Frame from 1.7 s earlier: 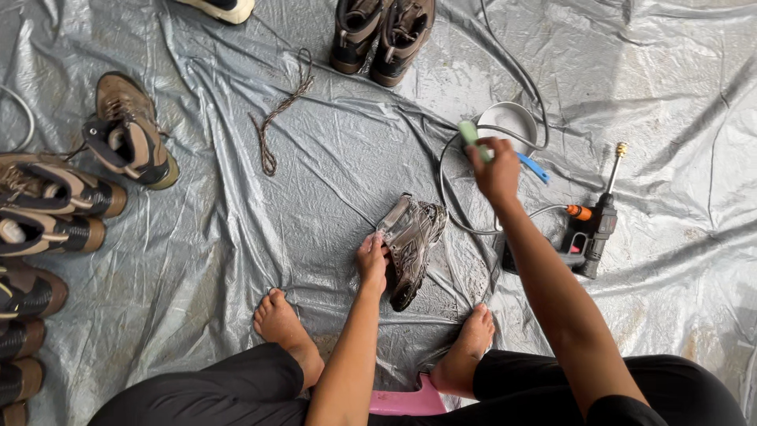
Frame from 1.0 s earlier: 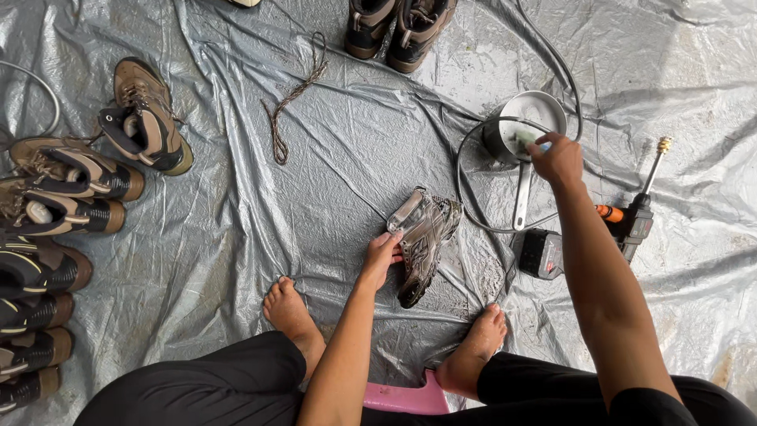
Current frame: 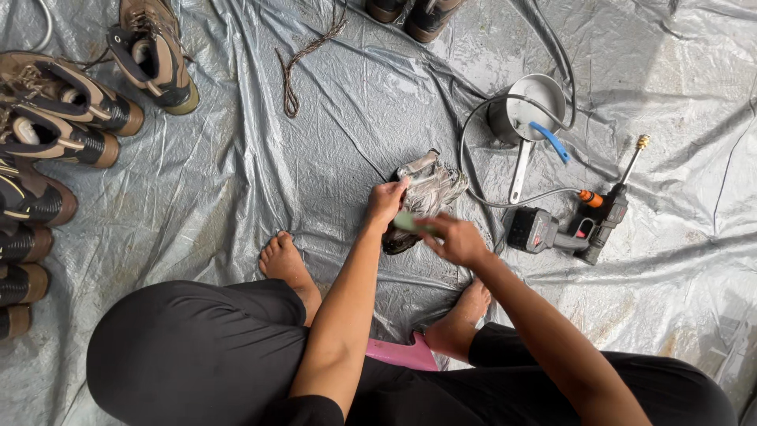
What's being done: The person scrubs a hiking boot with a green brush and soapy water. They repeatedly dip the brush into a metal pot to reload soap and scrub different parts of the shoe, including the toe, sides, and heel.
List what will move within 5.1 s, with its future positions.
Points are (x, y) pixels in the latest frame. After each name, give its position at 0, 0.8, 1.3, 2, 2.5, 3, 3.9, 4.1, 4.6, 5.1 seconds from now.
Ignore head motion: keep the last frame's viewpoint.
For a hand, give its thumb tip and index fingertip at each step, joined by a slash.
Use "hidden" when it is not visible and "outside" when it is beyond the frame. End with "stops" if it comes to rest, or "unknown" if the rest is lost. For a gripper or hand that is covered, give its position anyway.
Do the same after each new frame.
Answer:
soapy hiking boot: (422, 196) (415, 194) (414, 190) (418, 191) (416, 197) (410, 200) (408, 176) (398, 176) (395, 187) (403, 206)
green scrub brush: (415, 224) (453, 173) (418, 193) (404, 211) (457, 165) (434, 189) (523, 122) (531, 122) (523, 125) (463, 158)
left hand: (406, 183)/(405, 191) (397, 187)/(399, 189) (384, 187)/(395, 189) (369, 186)/(391, 190) (368, 182)/(397, 192) (392, 183)/(395, 193) (395, 186)/(393, 185) (395, 191)/(400, 196) (386, 164)/(361, 139) (389, 187)/(351, 193)
right hand: (420, 237)/(419, 225) (450, 185)/(453, 175) (425, 208)/(420, 198) (406, 221)/(403, 219) (451, 175)/(454, 166) (430, 203)/(431, 192) (518, 129)/(519, 127) (523, 131)/(528, 124) (518, 131)/(519, 126) (452, 174)/(459, 156)

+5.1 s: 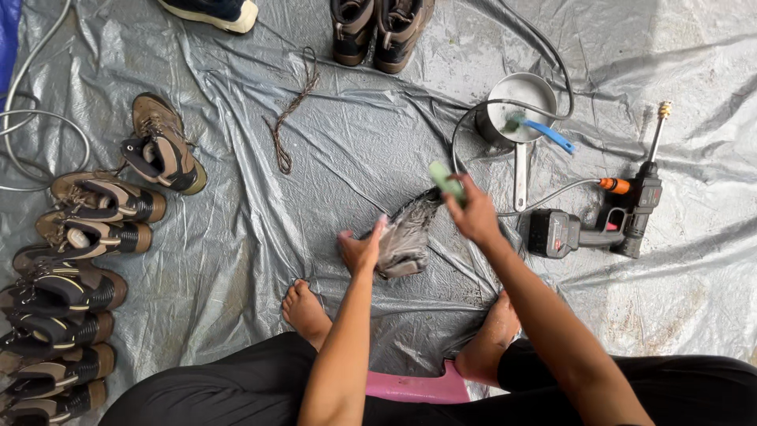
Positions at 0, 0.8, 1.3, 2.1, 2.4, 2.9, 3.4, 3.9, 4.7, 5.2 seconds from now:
soapy hiking boot: (405, 237) (411, 227) (406, 224) (404, 218) (405, 219) (405, 219) (412, 221) (406, 218) stops
green scrub brush: (447, 181) (431, 181) (414, 204) (411, 207) (418, 188) (412, 204) (433, 170) (422, 178) (411, 201) (417, 186)
left hand: (385, 222)/(353, 233) (409, 228)/(385, 214) stops
right hand: (440, 199)/(443, 179) (431, 190)/(430, 174) (407, 211)/(411, 195) (405, 210)/(409, 200) (407, 193)/(414, 183) (407, 207)/(415, 195) (424, 170)/(433, 163) (412, 182)/(420, 171) (404, 207)/(412, 195) (409, 192)/(417, 182)

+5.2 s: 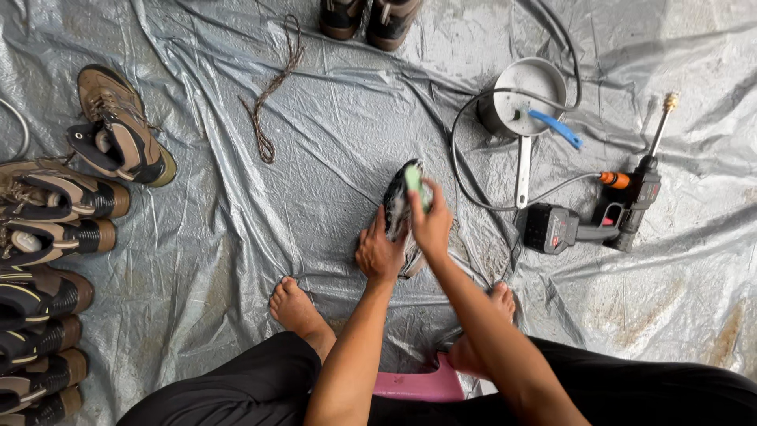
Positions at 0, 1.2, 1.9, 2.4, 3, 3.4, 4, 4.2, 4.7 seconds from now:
green scrub brush: (418, 186) (436, 174) (428, 179) (428, 165) (432, 171) (432, 159) (417, 200) (426, 167) (528, 120)
left hand: (408, 224)/(381, 208) (410, 228)/(383, 210) (408, 224)/(381, 209) (408, 224)/(382, 209) (407, 225)/(382, 207) (407, 225)/(381, 208) (406, 223)/(380, 208) (406, 222)/(378, 207) (417, 207)/(380, 195)
right hand: (409, 192)/(418, 181) (424, 175)/(432, 167) (420, 181)/(428, 171) (421, 171)/(430, 159) (426, 173)/(432, 165) (431, 160)/(434, 155) (421, 193)/(417, 200) (426, 158)/(423, 170) (520, 128)/(526, 116)

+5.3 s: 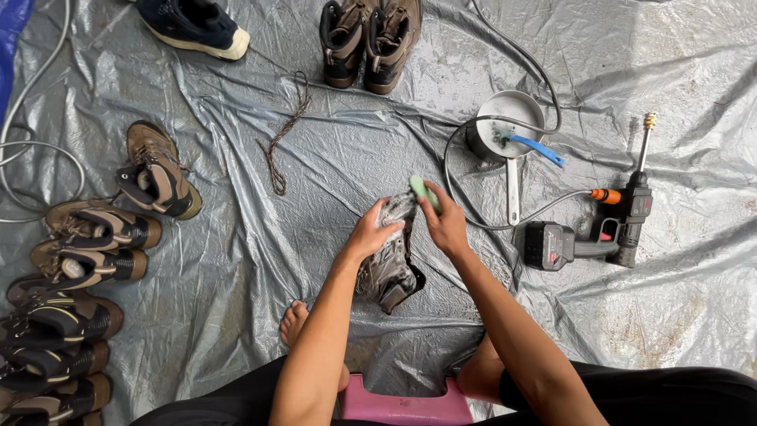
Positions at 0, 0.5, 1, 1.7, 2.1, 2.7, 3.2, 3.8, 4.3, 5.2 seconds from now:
soapy hiking boot: (389, 254) (397, 244) (405, 245) (387, 254) (380, 252) (376, 242) (379, 238) (385, 246) stops
green scrub brush: (425, 194) (399, 213) (421, 210) (373, 230) (391, 249) (396, 241) (377, 255) (379, 247) (377, 239) (379, 230)
left hand: (404, 229)/(394, 201) (401, 223)/(399, 180) (409, 237)/(396, 196) (380, 259)/(364, 210) (350, 228)/(351, 219) (345, 234)/(332, 234) (327, 237)/(322, 240) (334, 237)/(339, 226) (345, 240)/(356, 235) (336, 234)/(353, 238)
right hand: (421, 200)/(423, 182) (394, 223)/(396, 200) (415, 220)/(418, 200) (367, 239)/(370, 221) (383, 250)/(386, 239) (389, 251)/(398, 233) (370, 264)/(375, 249) (376, 252)/(377, 239) (370, 245)/(372, 234) (374, 237)/(376, 222)

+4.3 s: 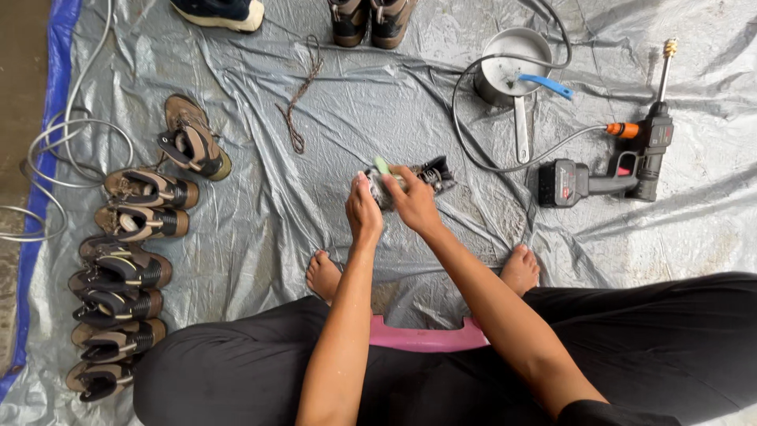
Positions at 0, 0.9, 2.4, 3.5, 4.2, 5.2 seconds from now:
soapy hiking boot: (405, 185) (401, 183) (421, 180) (392, 204) (395, 200) (400, 195)
green scrub brush: (388, 173) (389, 160) (508, 73) (387, 183) (410, 171) (409, 161)
left hand: (359, 177)/(370, 176) (350, 171)/(368, 180) (381, 146)/(410, 159) (356, 169)/(367, 183) (362, 172)/(366, 185) (359, 162)/(384, 171)
right hand: (382, 177)/(384, 170) (383, 164)/(385, 154) (502, 75)/(509, 72) (380, 195)/(385, 182) (405, 177)/(408, 170) (405, 168)/(408, 161)

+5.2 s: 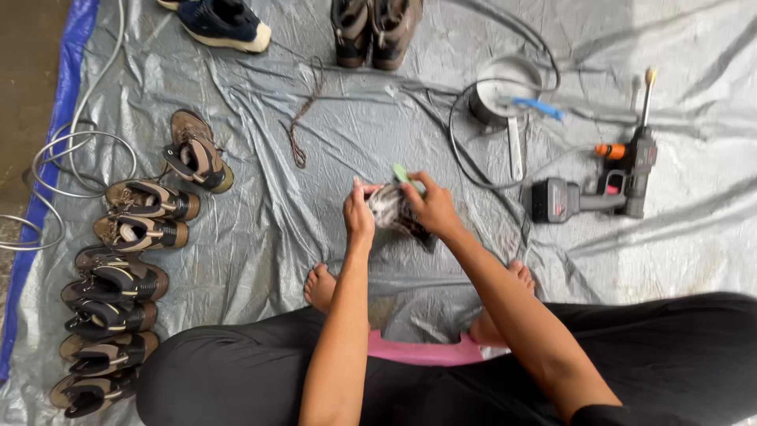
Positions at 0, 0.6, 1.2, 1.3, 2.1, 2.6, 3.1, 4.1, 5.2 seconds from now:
soapy hiking boot: (397, 213) (405, 217) (399, 206) (402, 208) (409, 201) (412, 191) (432, 193) stops
green scrub brush: (407, 180) (410, 182) (406, 177) (415, 179) (431, 143) (501, 104) (423, 161) stops
left hand: (358, 181)/(382, 189) (364, 178)/(390, 182) (355, 172)/(378, 176) (359, 172)/(384, 177) (367, 166)/(384, 168) (380, 151)/(407, 173) (429, 194)/(414, 163) (431, 194)/(425, 159) (426, 188)/(417, 154)
right hand: (403, 186)/(405, 180) (406, 189)/(407, 180) (403, 183)/(406, 178) (411, 185)/(414, 180) (425, 149)/(431, 142) (498, 108)/(503, 105) (423, 170)/(424, 155) (427, 146)/(446, 155) (440, 143)/(447, 152)

